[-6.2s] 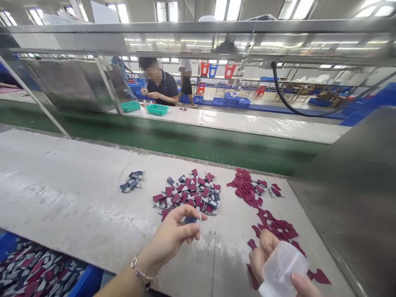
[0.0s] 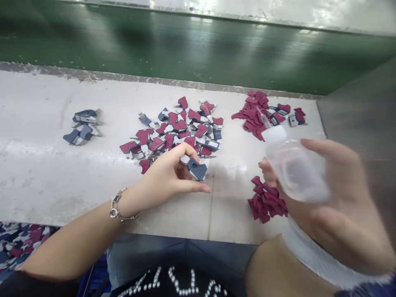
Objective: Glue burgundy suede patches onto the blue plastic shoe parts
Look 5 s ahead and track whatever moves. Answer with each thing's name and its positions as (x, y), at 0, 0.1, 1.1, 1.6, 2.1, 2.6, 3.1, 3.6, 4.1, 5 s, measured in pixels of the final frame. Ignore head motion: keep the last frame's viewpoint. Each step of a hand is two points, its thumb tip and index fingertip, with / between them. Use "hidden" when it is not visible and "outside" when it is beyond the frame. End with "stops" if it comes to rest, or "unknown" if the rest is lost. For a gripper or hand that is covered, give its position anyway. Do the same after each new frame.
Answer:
translucent glue bottle: (293, 165) (280, 159) (245, 165) stops
blue and grey plastic shoe part: (196, 168) (199, 167) (208, 177) (208, 178) (206, 179) (210, 185) (213, 188) (208, 189) (210, 194) (210, 198)
burgundy suede patch: hidden hidden hidden (235, 211) (215, 184) (215, 194) (213, 200) (208, 198) (211, 204) (195, 181)
left hand: (211, 188)/(197, 165) (210, 181)/(200, 164) (212, 187)/(204, 175) (210, 188)/(207, 176) (213, 197)/(211, 183) (215, 203)/(212, 193) (214, 206)/(210, 200) (219, 205)/(223, 190) (220, 219)/(219, 196) (219, 217)/(222, 205)
right hand: (297, 184)/(304, 144) (275, 171)/(291, 142) (246, 184)/(250, 182) (242, 212)/(242, 211) (221, 183)/(231, 187) (223, 183)/(217, 173) (221, 189)/(213, 184) (223, 200)/(204, 180) (222, 200)/(208, 198) (215, 204)/(206, 209)

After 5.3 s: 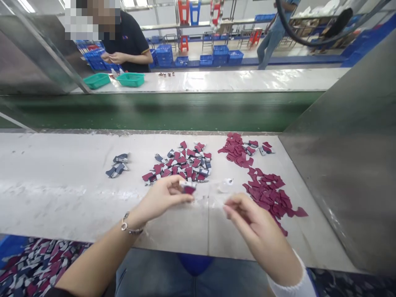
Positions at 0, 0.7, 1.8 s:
translucent glue bottle: (225, 185) (230, 182) (225, 170)
left hand: (195, 197)/(188, 190) (129, 152)/(128, 149) (196, 189)/(198, 164)
right hand: (225, 205)/(225, 209) (221, 186)/(225, 177) (228, 182)/(219, 164)

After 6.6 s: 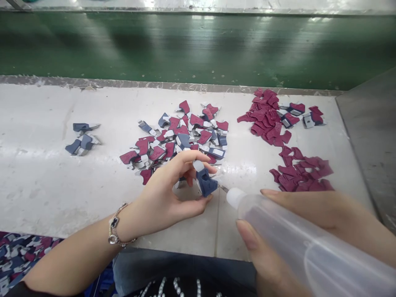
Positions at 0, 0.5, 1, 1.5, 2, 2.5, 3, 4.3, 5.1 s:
translucent glue bottle: hidden hidden (357, 192) (247, 180) stops
blue and grey plastic shoe part: (205, 181) (206, 182) (204, 179) (208, 192) (205, 211) (205, 226) (212, 228) (212, 250) (209, 264)
burgundy suede patch: hidden hidden hidden hidden hidden (265, 228) (236, 267) (211, 266) (209, 282)
left hand: (210, 196)/(213, 162) (210, 197)/(213, 164) (212, 197)/(208, 167) (215, 209)/(210, 187) (214, 226)/(206, 206) (217, 238)/(204, 220) (218, 236)/(211, 227) (210, 265)/(209, 269) (215, 278)/(202, 268)

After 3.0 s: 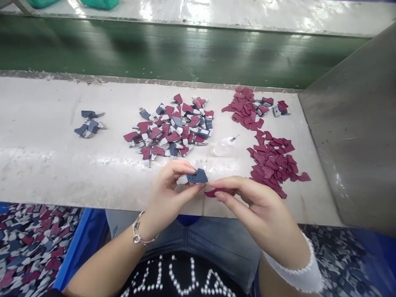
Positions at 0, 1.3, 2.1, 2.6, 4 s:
blue and grey plastic shoe part: (197, 177) (195, 181) (192, 186) (198, 202) (195, 199)
burgundy suede patch: (212, 193) (194, 190) (192, 195) (198, 211) (197, 203)
left hand: (202, 183)/(196, 174) (195, 198)/(192, 187) (197, 202)/(187, 185) (202, 212)/(194, 208) (209, 220)/(207, 207)
right hand: (219, 191)/(210, 187) (203, 185)/(199, 173) (210, 197)/(192, 178) (204, 206)/(186, 194) (202, 205)/(200, 217)

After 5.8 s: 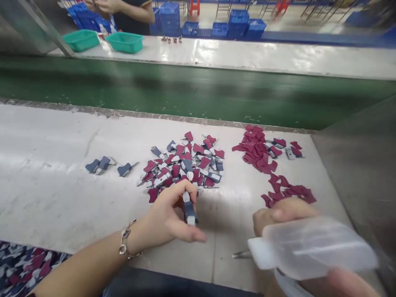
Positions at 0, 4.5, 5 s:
translucent glue bottle: (309, 247) hidden (270, 250)
blue and grey plastic shoe part: (189, 210) (200, 200) (201, 202)
left hand: (205, 244)/(194, 202) (206, 206)/(203, 185) (207, 209)/(205, 188)

